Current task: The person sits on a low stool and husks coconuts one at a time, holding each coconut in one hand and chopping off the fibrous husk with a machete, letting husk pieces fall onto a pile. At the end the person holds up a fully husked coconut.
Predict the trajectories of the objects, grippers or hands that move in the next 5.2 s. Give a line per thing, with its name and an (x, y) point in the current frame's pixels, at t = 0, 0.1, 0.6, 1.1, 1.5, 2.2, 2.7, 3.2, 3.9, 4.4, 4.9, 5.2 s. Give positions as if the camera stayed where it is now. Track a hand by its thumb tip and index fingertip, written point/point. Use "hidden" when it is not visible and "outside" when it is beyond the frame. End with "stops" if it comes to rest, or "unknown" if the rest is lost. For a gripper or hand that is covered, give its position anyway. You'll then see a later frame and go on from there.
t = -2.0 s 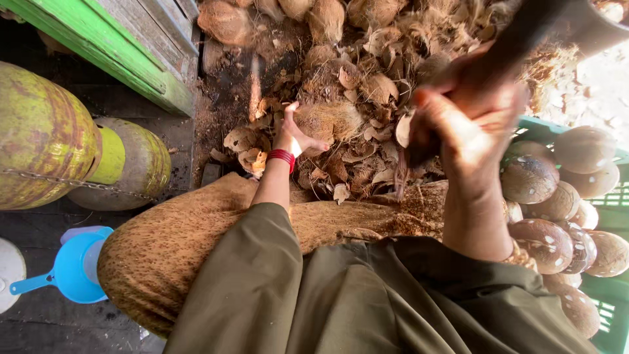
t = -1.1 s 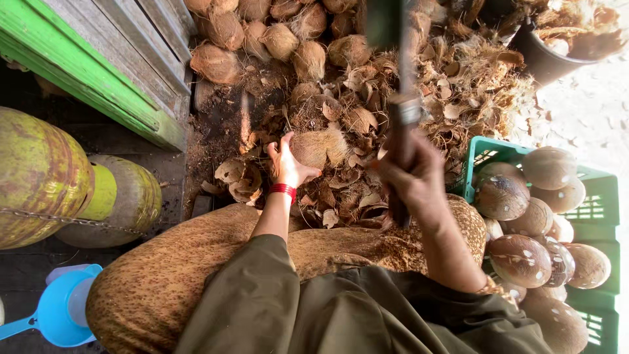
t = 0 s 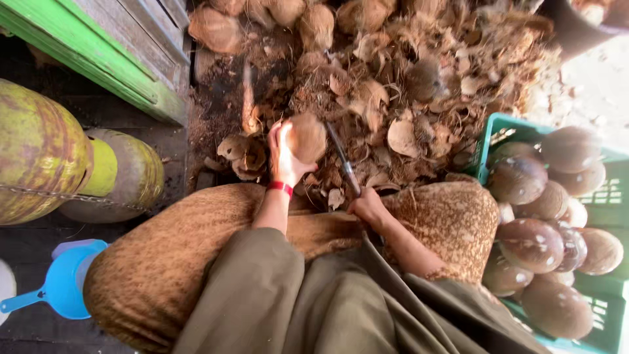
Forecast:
brown coconut: (306, 138) (306, 141) (311, 135) (323, 127) (321, 131) (320, 130) (323, 131) (321, 128) (325, 132) (319, 131) (324, 131) (327, 131)
machete with wooden handle: (346, 167) (354, 161) (361, 162) (405, 115) (383, 131) (354, 146) (355, 150) (348, 155) (355, 152) (355, 160) (353, 158) (353, 155)
left hand: (323, 159)/(290, 122) (322, 159)/(287, 125) (323, 157)/(296, 112) (332, 154)/(309, 104) (329, 158)/(307, 105) (336, 152)/(312, 104) (325, 159)/(312, 107) (327, 156)/(312, 109) (341, 156)/(317, 105) (330, 153)/(306, 109) (331, 154)/(320, 107) (341, 154)/(322, 105)
right hand: (351, 205)/(352, 200) (356, 203)/(356, 193) (372, 198)/(371, 189) (380, 162)/(388, 158) (370, 185)/(376, 175) (350, 183)/(354, 180) (350, 188)/(351, 183) (346, 191)/(350, 187) (349, 187)/(352, 182) (347, 191)/(351, 190) (351, 178)/(352, 178) (347, 185)/(352, 179)

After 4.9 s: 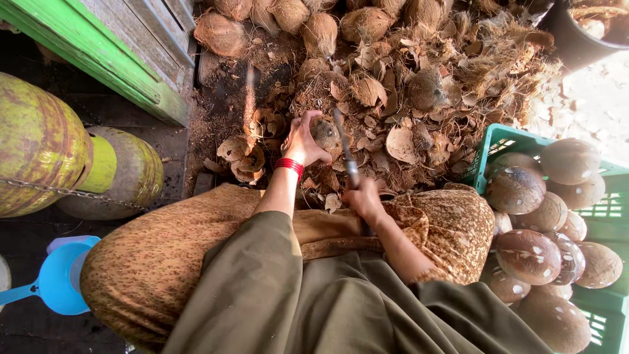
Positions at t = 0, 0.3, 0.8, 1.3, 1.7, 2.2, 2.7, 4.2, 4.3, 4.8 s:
machete with wooden handle: (351, 165) (351, 162) (355, 163) (355, 166) (365, 150) (357, 165) (362, 166) (382, 146) (353, 167) (381, 136)
left hand: (329, 161)/(320, 114) (339, 161)/(322, 112) (341, 160)/(326, 116) (340, 164)/(327, 122) (331, 161)/(307, 119) (339, 164)/(321, 120) (327, 166)/(313, 121) (331, 163)/(319, 117) stops
right hand: (349, 185)/(349, 185) (345, 192)/(349, 186) (343, 192)/(347, 191) (351, 193)/(352, 188) (353, 183)/(359, 178) (349, 196)/(355, 194) (346, 195)/(350, 195) (348, 180)/(355, 181) (343, 197)/(347, 193) (356, 173)/(359, 175)

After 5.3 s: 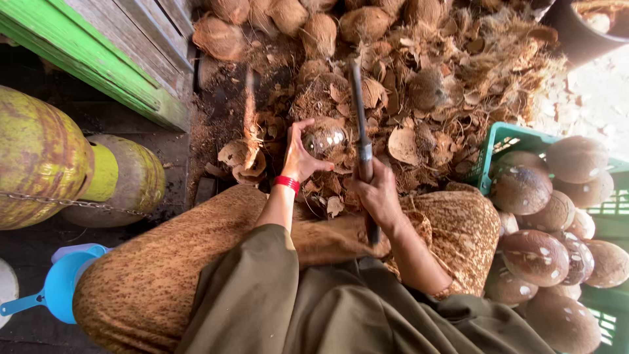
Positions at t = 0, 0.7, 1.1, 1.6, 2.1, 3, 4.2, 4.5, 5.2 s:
machete with wooden handle: (365, 149) (373, 150) (355, 162) (355, 163) (354, 162) (371, 165) (350, 156) (372, 148) (358, 148)
left hand: (335, 164)/(310, 118) (340, 162)/(323, 116) (332, 159)/(307, 118) (325, 164)/(311, 121) (333, 170)/(313, 123) (333, 156)/(307, 120) (325, 160)/(309, 118) (323, 160)/(310, 120) (328, 162)/(305, 121)
right hand: (351, 182)/(357, 182) (354, 184)/(363, 183) (346, 192)/(351, 190) (339, 193)/(344, 190) (349, 188)/(349, 181) (353, 194)/(355, 193) (348, 188)/(346, 180) (363, 186)/(367, 181) (349, 183)/(357, 181)

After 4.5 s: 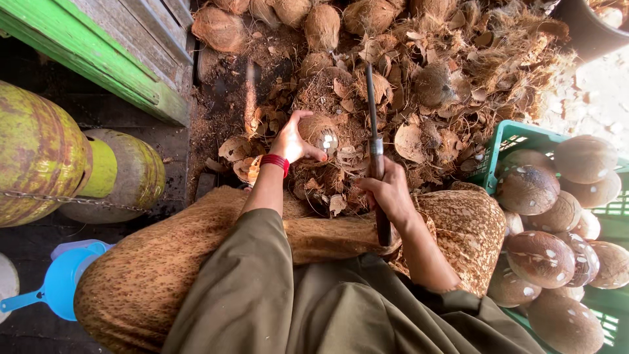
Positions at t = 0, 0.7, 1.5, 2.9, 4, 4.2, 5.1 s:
brown coconut: (317, 136) (318, 140) (322, 139) (333, 147) (322, 139) (323, 141) (323, 145)
machete with wooden handle: (376, 146) (362, 145) (355, 161) (374, 162) (356, 169) (366, 157) (354, 157)
left hand: (326, 156)/(312, 115) (331, 159)/(307, 117) (328, 161)/(321, 115) (340, 174)/(328, 125) (338, 157)/(306, 118) (331, 165)/(313, 115) (340, 163)/(300, 122)
right hand: (366, 184)/(370, 179) (352, 181)/(360, 179) (353, 190)/(355, 187) (360, 190)/(366, 189) (349, 204)/(354, 199) (356, 194)/(364, 191) (351, 193)/(357, 189)

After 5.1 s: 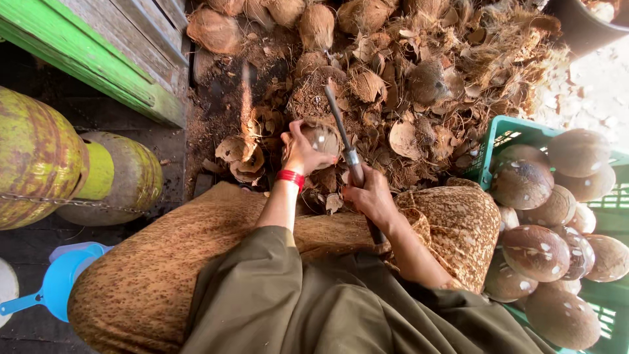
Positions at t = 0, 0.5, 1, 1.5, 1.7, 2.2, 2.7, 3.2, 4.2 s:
brown coconut: (319, 144) (317, 139) (331, 132) (325, 132) (317, 137) (331, 136) (325, 138) (310, 133) (315, 137)
machete with wooden handle: (350, 155) (355, 165) (357, 158) (364, 154) (355, 164) (378, 140) (378, 127) (359, 164) (371, 150)
left hand: (337, 161)/(296, 122) (334, 150)/(300, 120) (336, 159)/(327, 107) (336, 156)/(319, 112) (318, 133)/(302, 115) (339, 158)/(319, 117) (339, 158)/(308, 117) (329, 149)/(293, 113) (331, 150)/(301, 115)
right hand: (347, 191)/(353, 187) (346, 196)/(353, 196) (353, 188)/(355, 184) (348, 178)/(351, 178) (347, 196)/(352, 198) (356, 170)/(359, 169) (359, 170)/(366, 172) (350, 194)/(353, 191) (356, 181)/(361, 178)

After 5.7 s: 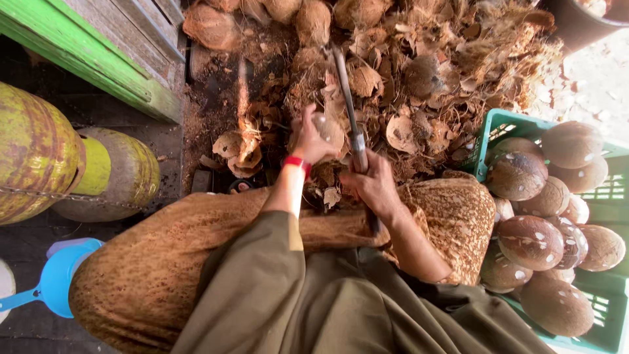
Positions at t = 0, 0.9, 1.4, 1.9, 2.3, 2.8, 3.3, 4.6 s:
brown coconut: (325, 134) (317, 136) (322, 135) (323, 134) (323, 132) (320, 137) (326, 139) (296, 147)
machete with wooden handle: (358, 141) (351, 158) (355, 159) (353, 159) (373, 131) (356, 147) (362, 161) (338, 173)
left hand: (338, 152)/(313, 106) (330, 155)/(310, 113) (335, 152)/(312, 114) (337, 147)/(314, 110) (332, 154)/(318, 111) (334, 156)/(304, 120) (338, 165)/(322, 120) (289, 138)/(280, 136)
right hand: (349, 177)/(356, 174) (343, 190)/(348, 187) (340, 188)/(345, 188) (339, 191)/(343, 187) (350, 169)/(359, 173) (347, 180)/(353, 177) (349, 193)/(354, 190) (338, 206)/(341, 201)

